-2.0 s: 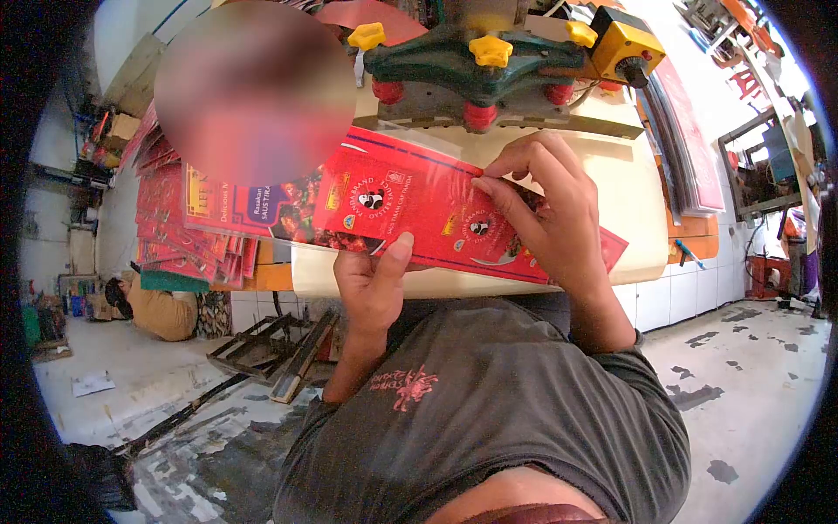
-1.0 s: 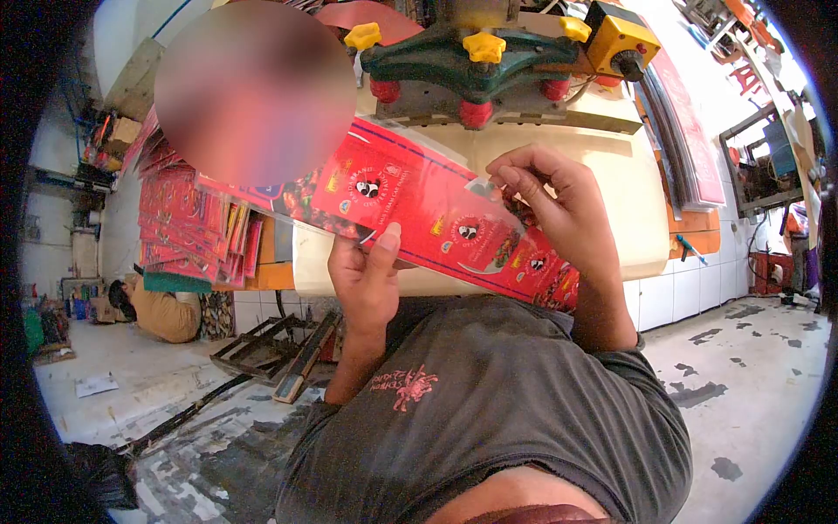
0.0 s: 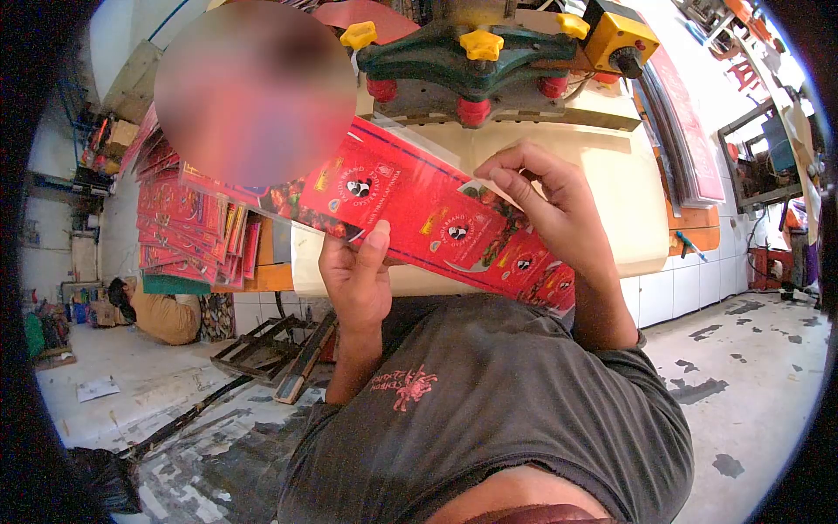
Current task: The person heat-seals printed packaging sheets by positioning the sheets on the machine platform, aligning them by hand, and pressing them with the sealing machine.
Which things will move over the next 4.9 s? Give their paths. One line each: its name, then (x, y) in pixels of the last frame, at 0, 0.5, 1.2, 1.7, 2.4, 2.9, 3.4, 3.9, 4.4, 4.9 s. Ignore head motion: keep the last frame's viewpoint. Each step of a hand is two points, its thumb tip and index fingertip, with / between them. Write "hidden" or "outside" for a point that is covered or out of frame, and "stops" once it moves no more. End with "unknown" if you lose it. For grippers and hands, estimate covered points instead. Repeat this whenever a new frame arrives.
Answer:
long red printed packaging sheet: (402, 207) (401, 211) (415, 211) (427, 208) (433, 214) (436, 222) (460, 211) (457, 234) (436, 248) (378, 240)
left hand: (376, 230)/(351, 193) (375, 234)/(354, 194) (393, 229)/(380, 196) (398, 230)/(390, 197) (399, 232)/(403, 208) (410, 229)/(409, 202) (434, 220)/(437, 196) (355, 184)/(362, 157) (337, 194)/(345, 174) (249, 197)/(251, 180)
right hand: (495, 179)/(487, 170) (487, 187)/(485, 182) (490, 175)/(495, 179) (499, 197)/(491, 193) (496, 225)/(492, 231) (497, 232)/(498, 230) (469, 191)/(465, 185) (431, 134)/(419, 142) (394, 154)/(394, 164) (432, 226)/(431, 230)

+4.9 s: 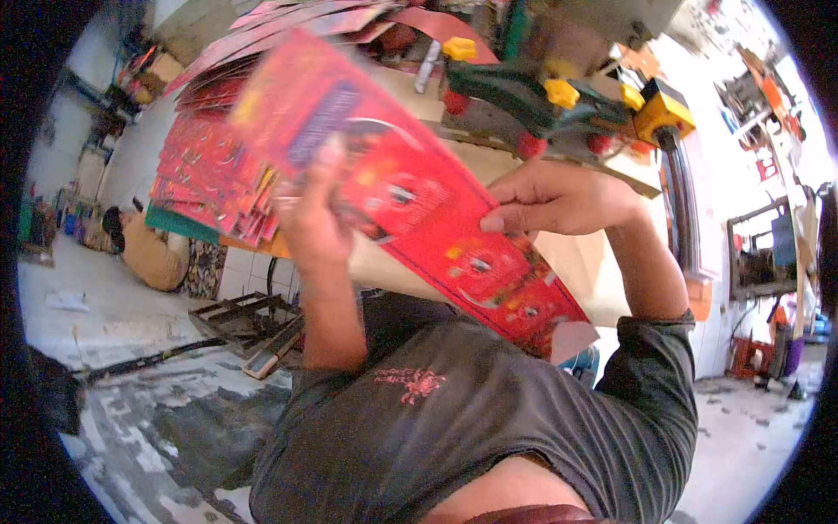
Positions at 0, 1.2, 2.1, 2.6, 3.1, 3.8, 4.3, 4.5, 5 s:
long red printed packaging sheet: (439, 228) (360, 200) (373, 200) (386, 205) (389, 204) (394, 207) (405, 198) (425, 177) (401, 174)
left hand: (328, 151)/(331, 137) (255, 133)/(258, 119) (300, 141)/(287, 124) (311, 142)/(289, 121) (317, 141)/(297, 122) (321, 141)/(307, 125) (318, 156)/(319, 133) (363, 176)/(377, 165) (363, 187)/(371, 171)
right hand: (492, 228)/(482, 234) (538, 299)/(553, 294) (502, 250)/(499, 242) (456, 212)/(459, 178) (454, 195)/(460, 185) (459, 199)/(473, 198) (465, 185)/(476, 191) (478, 165)/(489, 176) (507, 187)/(501, 166)

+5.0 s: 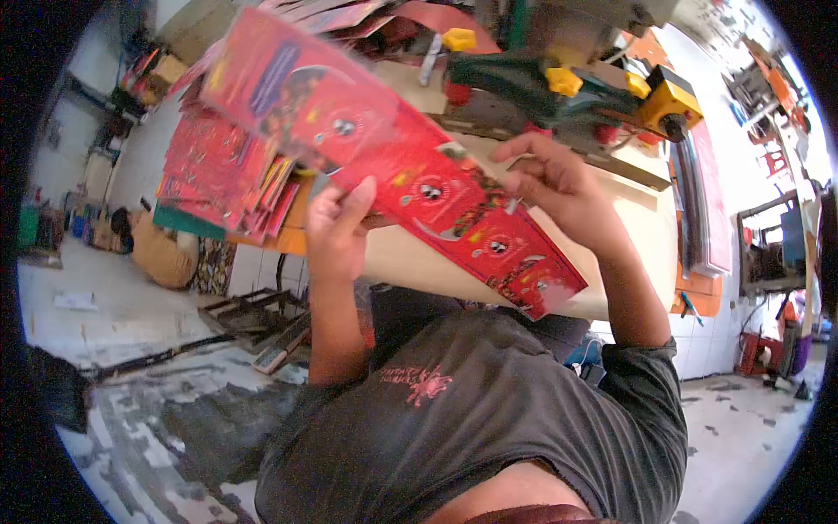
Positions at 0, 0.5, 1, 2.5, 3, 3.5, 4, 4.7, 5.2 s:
long red printed packaging sheet: (399, 168) (396, 196) (538, 217) (731, 106) (669, 75) (646, 64) stops
left hand: (362, 182)/(371, 165) (286, 200)/(287, 172) (390, 204)/(405, 189) (448, 242)/(453, 234) stops
right hand: (508, 178)/(502, 157) (604, 259)/(598, 243) (715, 297)/(710, 272) (747, 188)/(744, 185) (697, 114)/(691, 113) (706, 145)/(691, 142) (728, 262)/(728, 267) (732, 258)/(730, 264) (750, 252)/(744, 249)

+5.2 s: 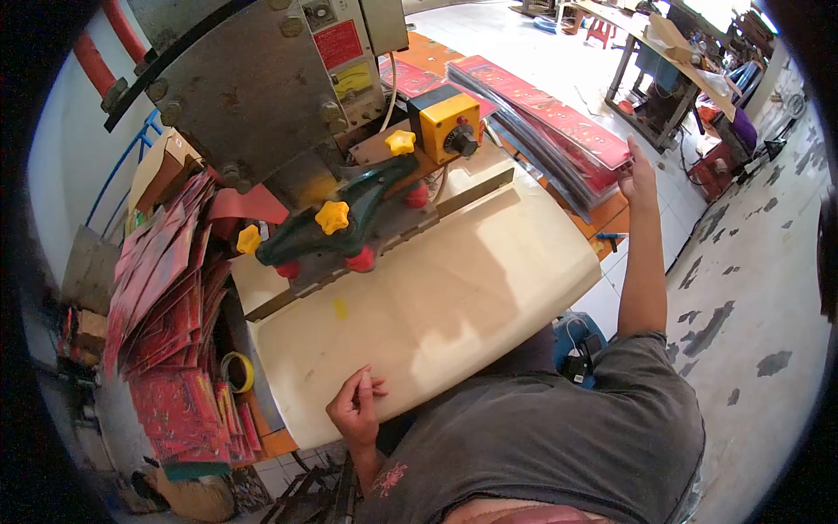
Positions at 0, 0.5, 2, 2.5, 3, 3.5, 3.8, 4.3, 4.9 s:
long red printed packaging sheet: (553, 110) (560, 104) (433, 328) (430, 331) (364, 364) (380, 371) (399, 366) (416, 355) (423, 338)
left hand: (364, 377)/(367, 367) (365, 377)/(369, 367) (282, 396)/(277, 388) (275, 411)/(271, 408) (263, 405)/(263, 400) (233, 391)/(242, 387) (230, 403)/(241, 394) (232, 399)/(242, 393) (236, 396)/(250, 393)
right hand: (627, 141)/(621, 142) (624, 146)/(621, 138) (624, 232)/(613, 209) (559, 249)/(548, 234) (564, 237)/(559, 237) (575, 191)/(557, 188) (574, 198)/(552, 188) (553, 204)/(537, 211) (541, 207)/(531, 217)

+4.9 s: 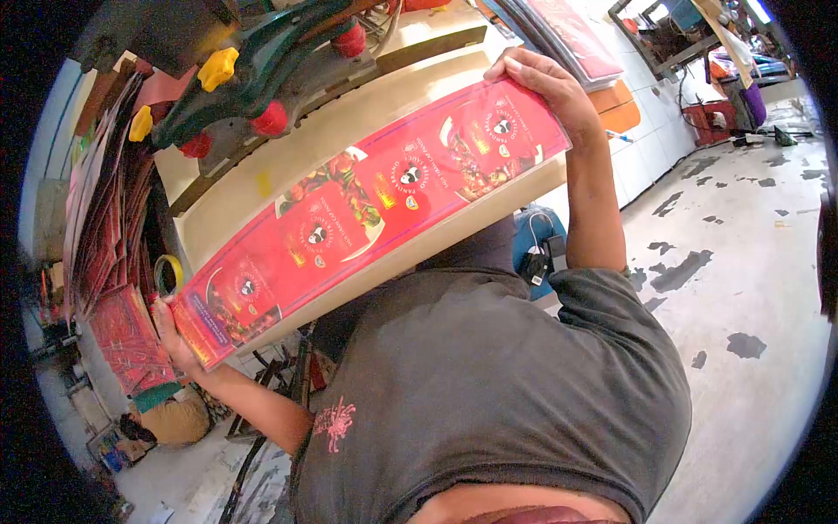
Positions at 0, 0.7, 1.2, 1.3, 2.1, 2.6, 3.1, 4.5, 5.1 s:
long red printed packaging sheet: (343, 216) (317, 199) (334, 180) (330, 174) (321, 144) (302, 155) (290, 160) (309, 147) (307, 153)
left hand: (160, 306)/(173, 298) (168, 306)/(170, 296) (202, 275)/(207, 280) (197, 259)/(199, 257) (192, 224)/(191, 222) (191, 227)/(187, 226) stops
right hand: (511, 62)/(496, 74) (511, 78)/(504, 85) (506, 98)/(510, 105) (499, 93)/(502, 94) (480, 71)/(475, 62) (476, 76)/(468, 59) (467, 72)/(462, 60) (474, 74)/(468, 62) (475, 74)/(471, 62)

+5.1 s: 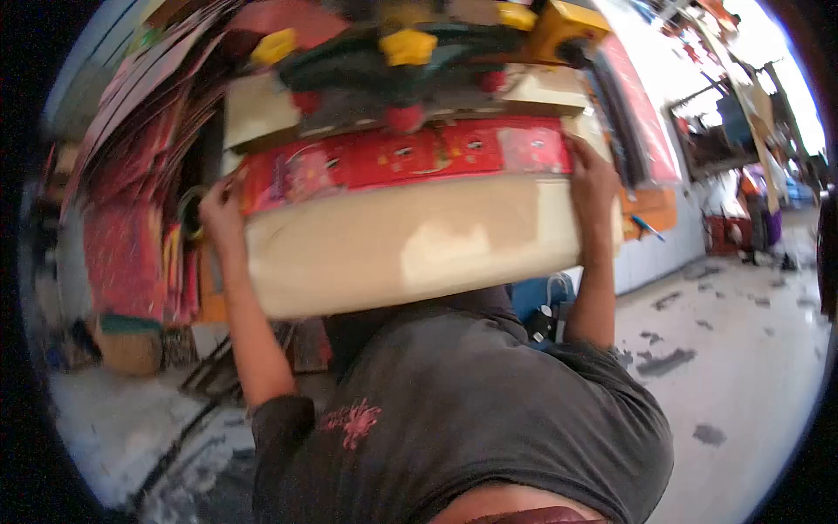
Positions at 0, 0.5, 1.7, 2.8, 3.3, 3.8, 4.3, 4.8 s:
left hand: (242, 174)/(236, 172) (242, 173)/(238, 171) (243, 171)/(237, 172) (244, 199)/(242, 195) stops
right hand: (573, 147)/(571, 134) (569, 143)/(565, 131) (574, 148)/(571, 135) (574, 163)/(569, 148) (576, 165)/(573, 150) stops

